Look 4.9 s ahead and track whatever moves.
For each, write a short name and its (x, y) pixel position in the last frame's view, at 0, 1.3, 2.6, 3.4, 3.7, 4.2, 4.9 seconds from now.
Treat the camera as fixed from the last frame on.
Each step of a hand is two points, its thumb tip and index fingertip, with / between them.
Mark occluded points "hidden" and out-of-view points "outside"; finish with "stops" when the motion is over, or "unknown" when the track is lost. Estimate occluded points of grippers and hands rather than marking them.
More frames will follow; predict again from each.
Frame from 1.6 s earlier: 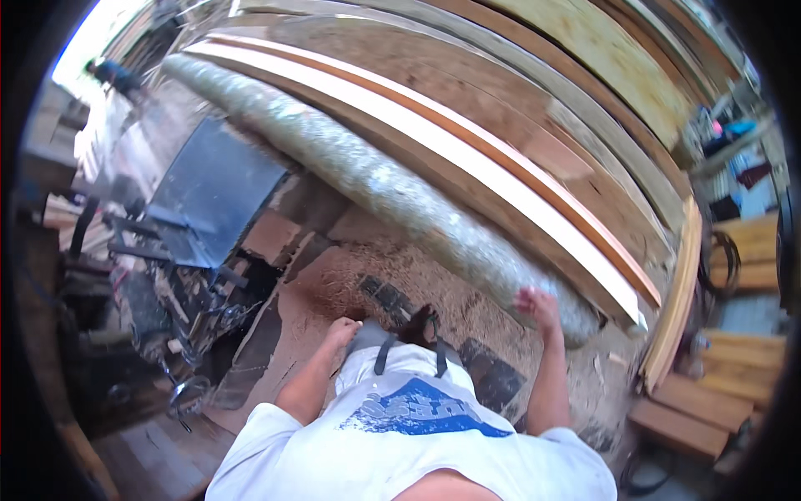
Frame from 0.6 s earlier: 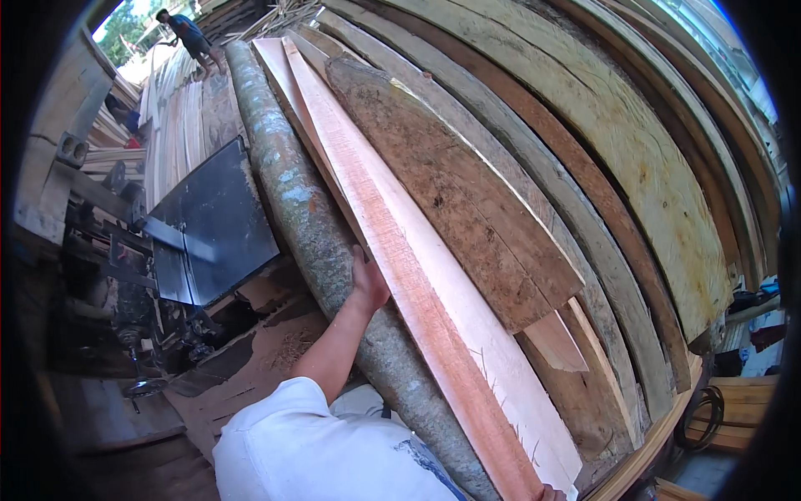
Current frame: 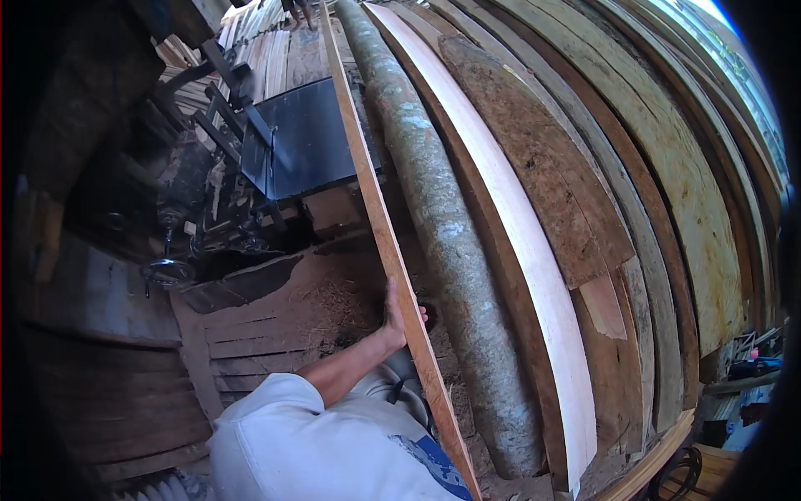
narrow reddish wooden plank: (386, 238) (390, 201) (389, 223) (389, 223) (402, 285) (359, 323) (391, 442)
left hand: (392, 278)/(420, 293) (256, 256)/(258, 248) (246, 248)/(249, 251) (243, 233)/(242, 225) (281, 361)/(278, 362) (376, 472)/(376, 465) outside
right hand: (478, 500)/(493, 495) (373, 356)/(394, 344) (248, 249)/(266, 247) (283, 303)/(298, 292) (424, 412)/(423, 414) (388, 455)/(396, 439) outside

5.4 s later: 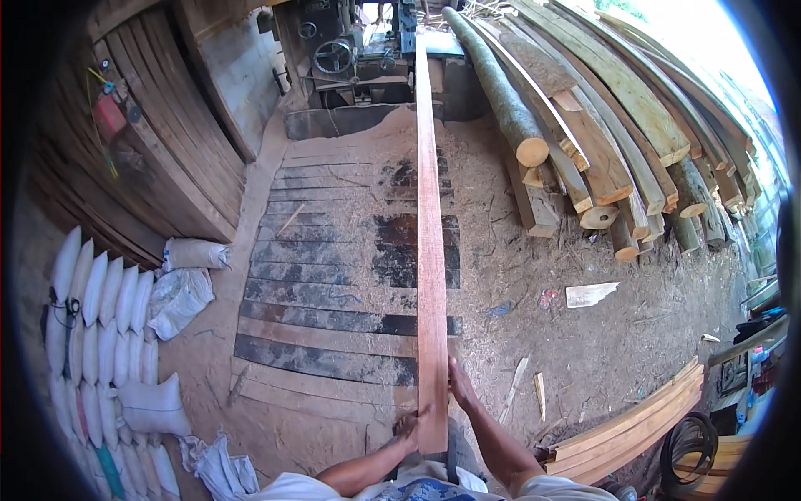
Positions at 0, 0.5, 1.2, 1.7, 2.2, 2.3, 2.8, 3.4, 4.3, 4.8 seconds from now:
narrow reddish wooden plank: (429, 213) (452, 330) (436, 358) (433, 272) (426, 203) (428, 189) (423, 133) (421, 91) (420, 62) (417, 49)
left hand: (430, 407)/(434, 404) (342, 492)/(447, 480) outside/(433, 497) (442, 461)/(439, 457) (436, 372)/(432, 372) (435, 353)/(433, 355) (432, 246)/(432, 256) (428, 149)/(429, 160) (426, 96)/(425, 104) (424, 77)/(425, 84)
right hand: (450, 359)/(445, 355) (473, 479)/(471, 428) (451, 459)/(444, 442) (444, 372)/(447, 360) (438, 282)/(440, 275) (438, 266)/(441, 261) (432, 180)/(436, 182) (428, 117)/(432, 121) (427, 86)/(430, 89) (428, 82)/(429, 83)

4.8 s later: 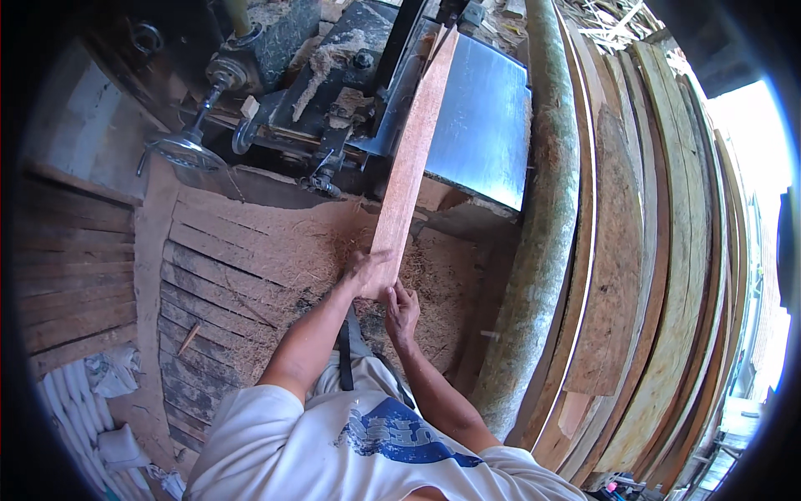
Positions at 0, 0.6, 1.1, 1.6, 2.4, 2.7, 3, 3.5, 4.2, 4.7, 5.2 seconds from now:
narrow reddish wooden plank: (419, 132) (445, 82) (439, 68) (441, 99) (364, 373) (334, 448) outside (306, 500) (313, 441) (331, 349) (349, 277)
left hand: (391, 253)/(389, 255) (355, 215)/(342, 227) (256, 290)/(244, 301) (315, 286)/(307, 295) (313, 462)/(304, 461) (324, 444)/(321, 427) (332, 492)/(322, 480) (308, 500)/(303, 489) (327, 436)/(322, 423) (345, 321)/(344, 315) (310, 432)/(312, 424)
right hand: (390, 289)/(395, 276) (427, 176)/(430, 175) (421, 137)/(436, 129) (411, 316)/(421, 307) (347, 441)/(357, 428) outside outside outside outside (316, 478)/(307, 483) (336, 378)/(331, 369)

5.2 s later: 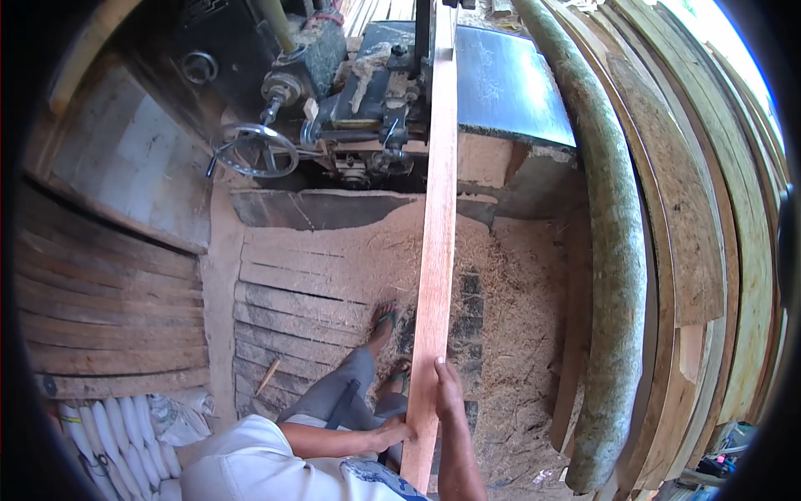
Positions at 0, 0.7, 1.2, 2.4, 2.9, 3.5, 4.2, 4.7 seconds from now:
narrow reddish wooden plank: (439, 225) (447, 152) (448, 98) hidden hidden hidden hidden hidden
wide pale wooden board: (658, 207) (658, 207) (658, 207) (658, 207) (658, 207) (641, 268) (634, 262) (630, 244)
left hand: (414, 439)/(415, 431) (427, 214)/(427, 225) (426, 261)/(424, 270) (472, 399)/(460, 383) (562, 381)/(546, 379) (481, 390)/(467, 397) (534, 403)/(522, 399) (625, 332)/(608, 328)
right hand: (441, 359)/(433, 356) (449, 273)/(465, 263) (435, 133)/(446, 145) (472, 457)/(462, 458) outside (612, 488)/(596, 480) (609, 482)/(596, 477) (612, 488)/(595, 481)

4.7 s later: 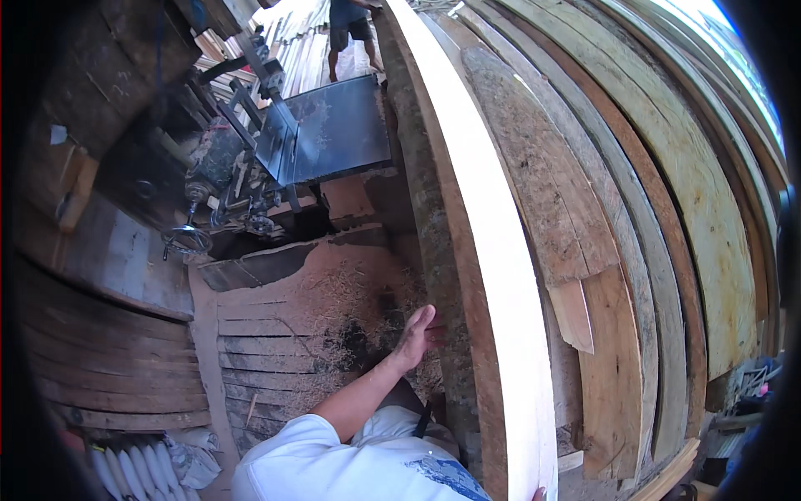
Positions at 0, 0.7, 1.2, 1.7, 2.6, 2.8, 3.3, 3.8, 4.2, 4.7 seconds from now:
wide pale wooden board: (497, 219) (374, 226) (369, 253) (364, 264) (365, 253) (370, 259) (363, 293) (383, 317) (356, 330) (378, 493)
left hand: (433, 310)/(439, 310) (347, 297)/(368, 289) (361, 376)/(369, 381) (363, 385)/(395, 387) (373, 365)/(362, 338) (369, 359)/(364, 340) (347, 399)/(362, 393) (364, 455)/(373, 444) (328, 478)/(347, 464) outside
right hand: (554, 480)/(537, 473) (433, 466)/(424, 451) (473, 450)/(449, 438) (453, 485)/(443, 466) (407, 440)/(396, 443) (418, 440)/(405, 443) (429, 466)/(449, 473) (430, 444)/(439, 437) (393, 478)/(405, 464) outside

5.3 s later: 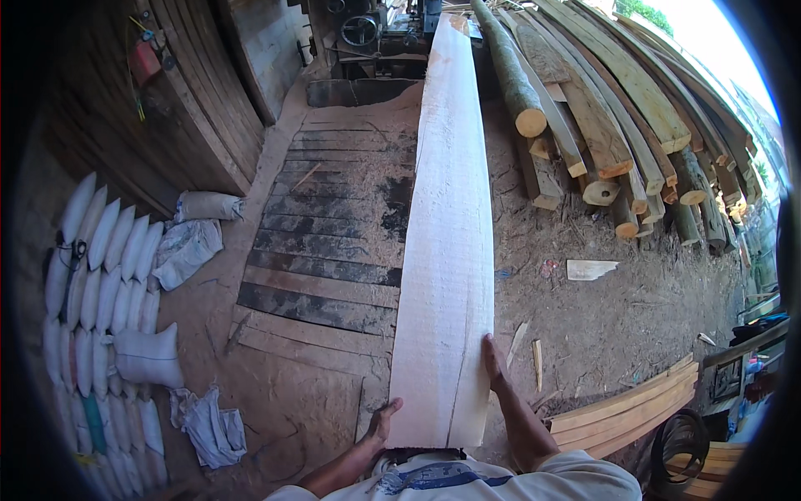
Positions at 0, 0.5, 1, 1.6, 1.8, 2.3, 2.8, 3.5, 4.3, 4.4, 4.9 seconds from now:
wide pale wooden board: (451, 225) (455, 279) (455, 238) (455, 189) (455, 180) (455, 149) (450, 141) (451, 179) (454, 207) (451, 199) (452, 162)
left hand: (397, 402)/(408, 402) (416, 476)/(405, 459) (422, 435)/(415, 426) (428, 383)/(418, 378) (430, 364)/(419, 363) (435, 308)/(429, 313) (430, 294)/(423, 303) (423, 357)/(416, 352) (422, 393)/(413, 387) (423, 385)/(413, 380) (428, 339)/(417, 341)
right hand: (490, 337)/(484, 339) (492, 407)/(487, 404) (496, 362)/(488, 359) (497, 308)/(491, 314) (497, 291)/(491, 301) (498, 245)/(493, 258) (496, 219)/(487, 233) (499, 256)/(482, 261) (491, 276)/(487, 282) (490, 270)/(486, 276) (489, 230)/(486, 242)

